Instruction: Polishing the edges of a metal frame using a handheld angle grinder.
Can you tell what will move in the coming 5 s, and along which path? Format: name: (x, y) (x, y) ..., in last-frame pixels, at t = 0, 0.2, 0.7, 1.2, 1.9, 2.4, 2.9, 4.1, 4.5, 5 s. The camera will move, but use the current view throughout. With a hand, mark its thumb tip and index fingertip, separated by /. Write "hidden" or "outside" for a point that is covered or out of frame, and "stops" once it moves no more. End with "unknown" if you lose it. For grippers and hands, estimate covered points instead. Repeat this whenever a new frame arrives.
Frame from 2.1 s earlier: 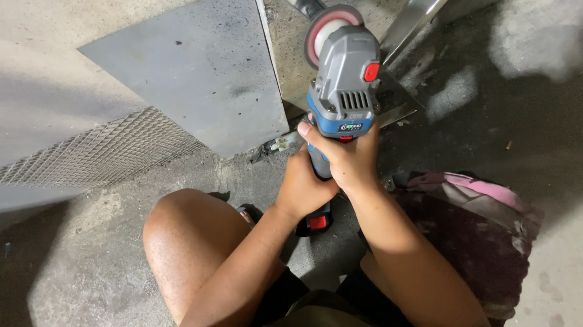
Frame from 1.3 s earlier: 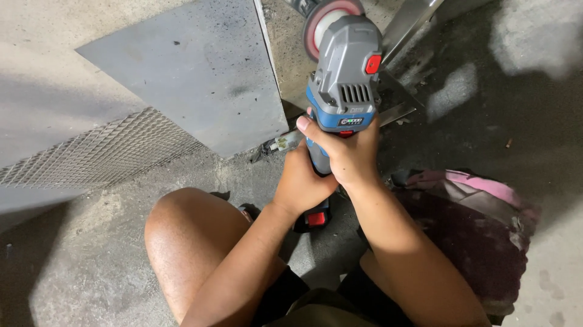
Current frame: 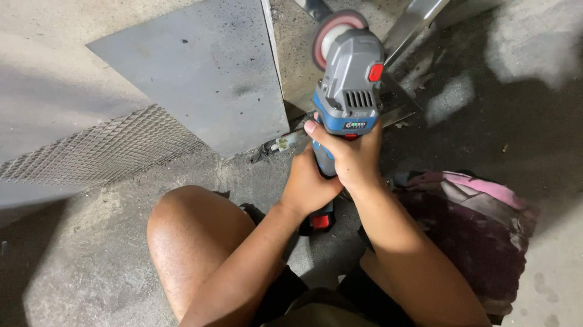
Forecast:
blue and gray cordless angle grinder: (343, 115) (350, 118) (339, 104) (350, 109) (355, 112) (343, 104) (354, 113) (340, 110) (338, 114) (343, 108)
right hand: (302, 123)/(323, 111) (309, 123)/(330, 111) (295, 117)/(316, 104) (304, 118)/(325, 108) (315, 117)/(335, 108) (300, 115)/(322, 104) (316, 116)/(334, 110) (300, 121)/(324, 103) (300, 129)/(328, 99) (304, 120)/(326, 101)

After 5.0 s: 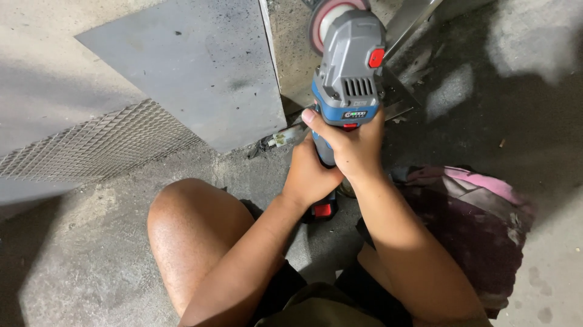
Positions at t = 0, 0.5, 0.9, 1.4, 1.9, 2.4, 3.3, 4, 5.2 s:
blue and gray cordless angle grinder: (343, 101) (356, 102) (346, 94) (355, 102) (345, 102) (351, 105) (339, 101) (353, 109) (345, 104)
right hand: (302, 113)/(326, 93) (315, 109)/(337, 100) (297, 102)/(321, 92) (316, 107)/(338, 100) (300, 110)/(326, 95) (314, 109)/(334, 101) (296, 112)/(319, 96) (317, 110)/(335, 103) (300, 112)/(323, 99)

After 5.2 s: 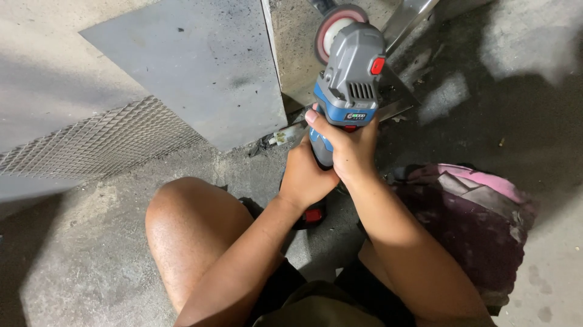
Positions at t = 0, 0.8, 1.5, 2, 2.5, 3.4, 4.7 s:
right hand: (299, 111)/(323, 98) (304, 113)/(321, 104) (312, 117)/(327, 111) (305, 115)/(324, 107) (299, 115)/(320, 104) (300, 111)/(324, 97) (306, 105)/(331, 92)

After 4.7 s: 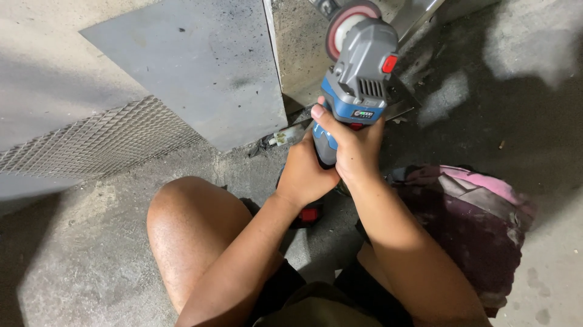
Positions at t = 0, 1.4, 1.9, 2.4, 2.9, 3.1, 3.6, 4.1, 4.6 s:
blue and gray cordless angle grinder: (352, 100) (350, 91) (339, 93) (348, 98) (341, 102) (345, 105) (349, 107) stops
right hand: (309, 106)/(334, 93) (299, 99)/(328, 85) (289, 105)/(314, 90) (303, 103)/(327, 91) (296, 115)/(317, 100) (301, 115)/(321, 105) (310, 111)/(328, 103) (318, 111)/(336, 104) (316, 113)/(333, 105)

